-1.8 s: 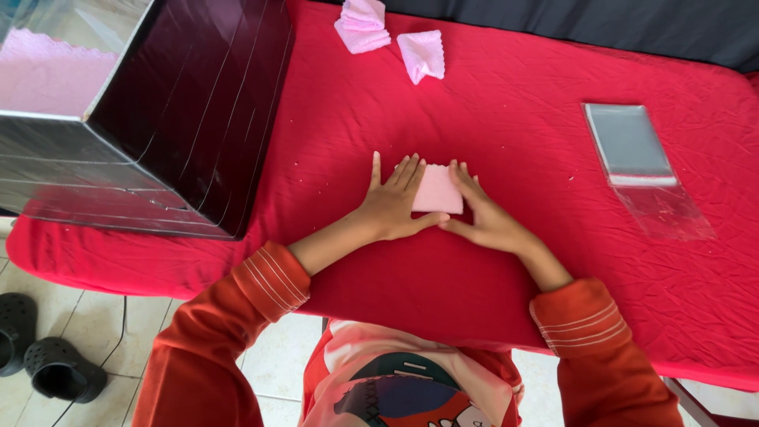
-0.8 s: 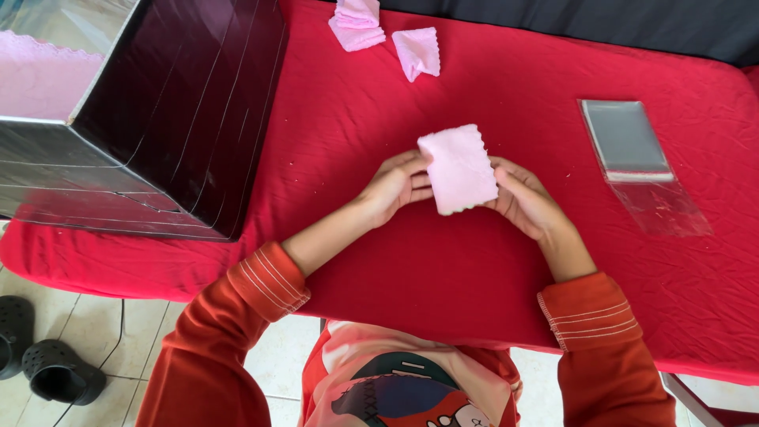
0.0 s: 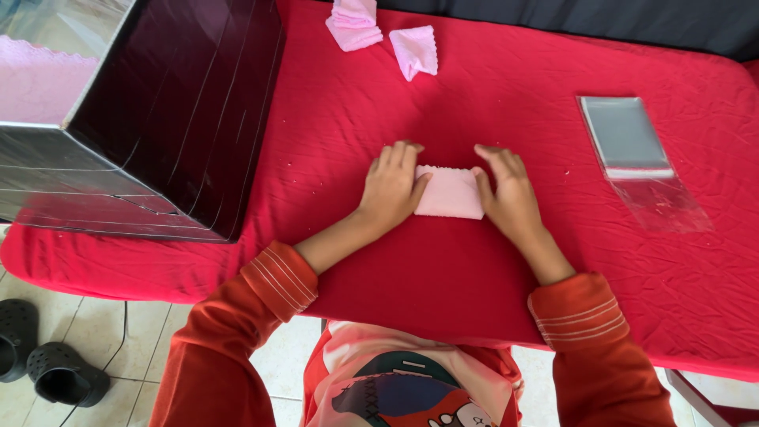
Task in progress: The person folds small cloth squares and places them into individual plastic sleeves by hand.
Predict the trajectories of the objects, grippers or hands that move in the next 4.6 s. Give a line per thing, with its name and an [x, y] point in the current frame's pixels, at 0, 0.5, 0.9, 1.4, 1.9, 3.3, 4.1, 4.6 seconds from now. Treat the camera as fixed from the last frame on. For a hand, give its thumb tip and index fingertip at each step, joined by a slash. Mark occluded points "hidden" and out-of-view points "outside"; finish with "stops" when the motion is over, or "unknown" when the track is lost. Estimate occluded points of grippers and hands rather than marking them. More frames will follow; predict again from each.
clear plastic sleeve: hidden hidden hidden hidden hidden [714, 166] [482, 196] [446, 161]
left hand: [427, 178]/[421, 152] [437, 202]/[437, 168] [444, 205]/[443, 164] [454, 234]/[472, 196] [418, 171]/[431, 143] [430, 174]/[440, 138] [456, 189]/[463, 188] [433, 156]/[448, 147]
right hand: [475, 173]/[472, 148] [442, 206]/[449, 171] [516, 181]/[508, 170] [676, 241]/[665, 221] [642, 192]/[639, 168] [707, 184]/[690, 171] [512, 131]/[490, 137] [465, 178]/[457, 158]

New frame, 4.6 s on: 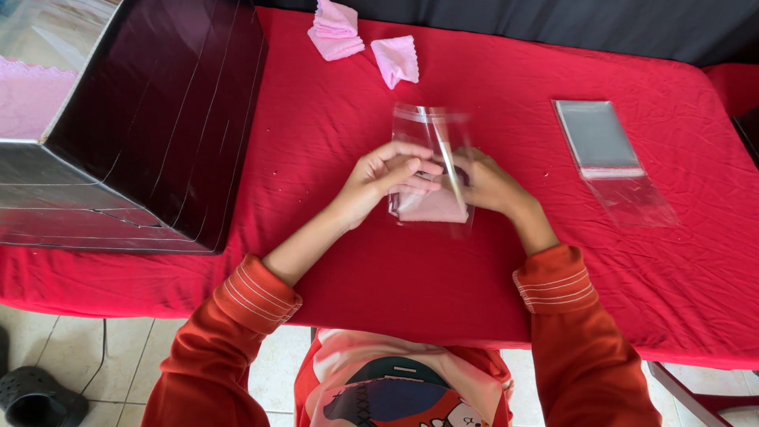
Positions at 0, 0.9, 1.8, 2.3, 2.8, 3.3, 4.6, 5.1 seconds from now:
folded pink cloth square: [432, 202] [432, 202] [432, 202] [434, 201] [454, 188] [485, 189] [477, 123] [457, 147]
clear plastic sleeve: [432, 168] [431, 171] [426, 232] [399, 215] [392, 204] [417, 136] [421, 166] [417, 171]
left hand: [419, 165]/[432, 155] [421, 180]/[428, 168] [407, 214]/[415, 194] [393, 211]/[406, 199] [394, 198]/[398, 188] [389, 139]/[395, 125] [423, 184]/[431, 172] [425, 193]/[432, 177]
right hand: [450, 185]/[441, 166] [452, 163]/[445, 150] [451, 162]/[444, 155] [428, 202]/[429, 176] [454, 184]/[454, 167] [477, 183]/[474, 148] [486, 126]/[519, 110] [469, 147]/[489, 116]

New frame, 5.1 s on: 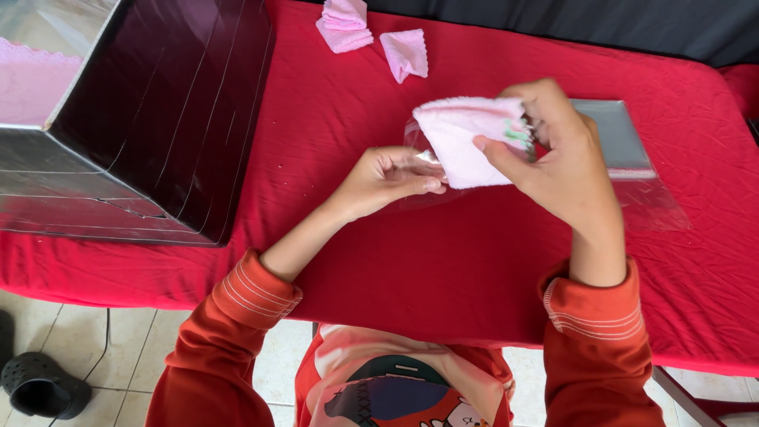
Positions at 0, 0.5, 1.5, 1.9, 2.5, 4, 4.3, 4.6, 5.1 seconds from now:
folded pink cloth square: [472, 141] [483, 183] [482, 211] [486, 210] [479, 211] [459, 177] [456, 182] [449, 189] [448, 184]
clear plastic sleeve: [427, 166] [433, 199] [432, 213] [434, 210] [429, 222] [422, 203] [419, 216] [414, 213] [415, 208]
left hand: [434, 189]/[442, 172] [442, 208]/[455, 185] [447, 219]/[445, 213] [448, 217]/[438, 215] [447, 226]/[445, 214] [435, 182]/[443, 180] [434, 204]/[444, 189] [430, 198]/[434, 181] [428, 200]/[419, 202]
right hand: [481, 142]/[504, 110] [488, 172]/[478, 142] [460, 190]/[455, 175] [461, 183]/[453, 175] [448, 193]/[450, 176] [473, 180]/[465, 144] [470, 182]/[464, 152] [458, 182]/[453, 161] [456, 175]/[464, 158]

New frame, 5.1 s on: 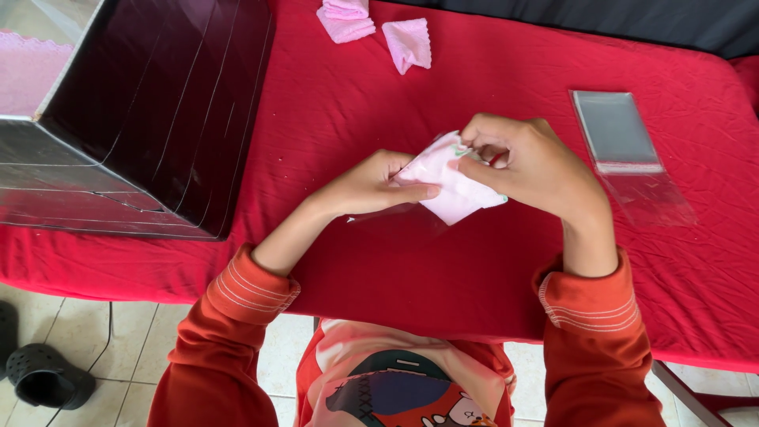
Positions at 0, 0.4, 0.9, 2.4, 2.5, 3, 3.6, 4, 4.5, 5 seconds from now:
folded pink cloth square: [451, 178] [439, 188] [438, 186] [401, 117] [399, 118] [400, 117] [400, 117] [402, 119] [408, 113] [392, 102]
clear plastic sleeve: [416, 202] [418, 197] [424, 189] [396, 119] [397, 122] [402, 124] [400, 122] [402, 124] [412, 120] [402, 121]
left hand: [429, 194]/[421, 195] [431, 188]/[433, 183] [436, 182]/[440, 177] [393, 118]/[400, 106] [388, 118]/[398, 109] [382, 113]/[398, 111] [379, 106]/[400, 104] [389, 114]/[402, 108] [411, 134]/[415, 125] [380, 103]/[401, 105]
right hand: [459, 168]/[466, 151] [444, 176]/[442, 163] [459, 180]/[450, 170] [433, 144]/[434, 138] [439, 152]/[435, 137] [433, 174]/[416, 145] [430, 176]/[408, 145] [421, 194]/[404, 149] [379, 232]/[406, 148] [391, 214]/[404, 154]

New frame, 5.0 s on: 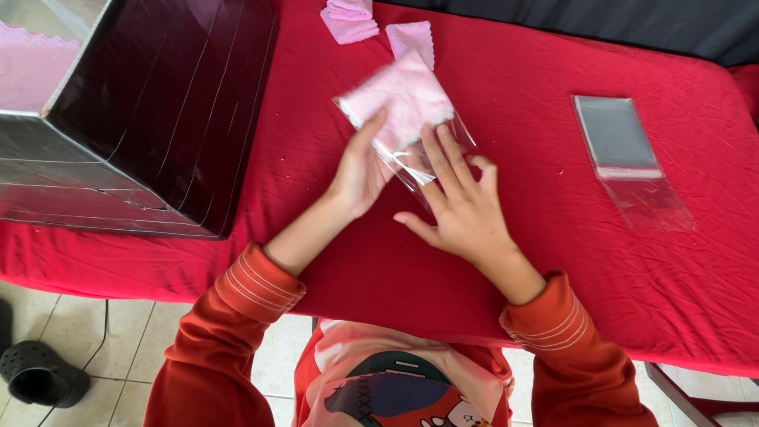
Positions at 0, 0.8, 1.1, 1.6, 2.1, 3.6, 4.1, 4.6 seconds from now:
folded pink cloth square: [396, 103] [431, 148] [429, 168] [422, 170] [424, 170] [430, 162] [433, 163] [425, 179]
clear plastic sleeve: [406, 122] [429, 172] [430, 191] [424, 191] [426, 191] [437, 181] [438, 178] [451, 186]
left hand: [385, 103]/[405, 106] [411, 163]/[402, 144] [395, 161]/[379, 126] [423, 185]/[425, 149] [424, 187]/[424, 151] [408, 194]/[413, 186] [399, 202]/[419, 184] [405, 176]/[408, 150]
right hand: [393, 215]/[407, 155] [461, 166]/[461, 158] [464, 165]/[478, 151] [425, 179]/[430, 147] [423, 181]/[427, 150] [465, 196]/[458, 176] [420, 217]/[425, 215] [499, 164]/[493, 171]

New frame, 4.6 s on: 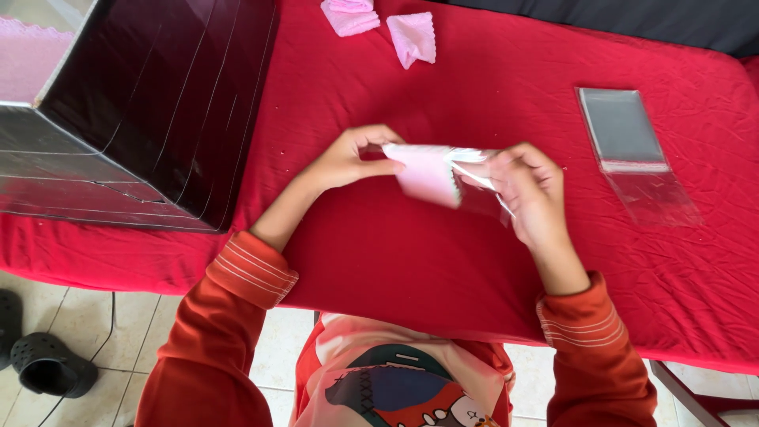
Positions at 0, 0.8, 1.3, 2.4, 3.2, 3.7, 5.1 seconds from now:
folded pink cloth square: [425, 173] [414, 205] [410, 203] [417, 206] [178, 1] outside outside
clear plastic sleeve: [451, 180] [421, 229] [418, 230] [428, 228] [176, 5] outside outside
left hand: [404, 170]/[407, 143] [412, 185]/[414, 153] [416, 229]/[398, 180] [420, 187]/[429, 154] [336, 132]/[331, 103] [318, 98]/[318, 54] [461, 213]/[469, 162]
right hand: [500, 158]/[494, 165] [430, 194]/[416, 165] [411, 218]/[406, 178] [469, 160]/[450, 140] [582, 120]/[561, 103] [562, 126]/[539, 110] [455, 187]/[452, 157]

